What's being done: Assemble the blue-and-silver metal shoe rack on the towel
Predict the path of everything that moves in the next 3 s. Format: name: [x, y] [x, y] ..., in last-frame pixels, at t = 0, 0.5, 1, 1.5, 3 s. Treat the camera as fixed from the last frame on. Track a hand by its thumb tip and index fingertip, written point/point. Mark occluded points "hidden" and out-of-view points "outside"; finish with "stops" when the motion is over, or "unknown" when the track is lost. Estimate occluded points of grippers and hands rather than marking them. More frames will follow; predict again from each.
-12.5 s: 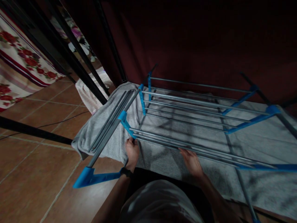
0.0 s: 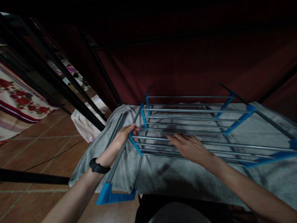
silver metal rod: [203, 142] [204, 143] [204, 143] [204, 144] [193, 142]
right hand: [177, 143]/[167, 137] [175, 143]/[167, 137] [176, 144]/[167, 138] [177, 144]/[167, 139] outside

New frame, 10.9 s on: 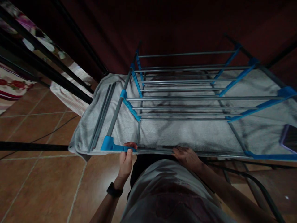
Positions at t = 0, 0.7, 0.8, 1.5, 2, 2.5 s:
left hand: [130, 148]/[135, 148] [129, 145]/[133, 144] [129, 145]/[133, 143] [129, 145]/[132, 142] [135, 149]/[131, 139] [138, 150]/[135, 142]

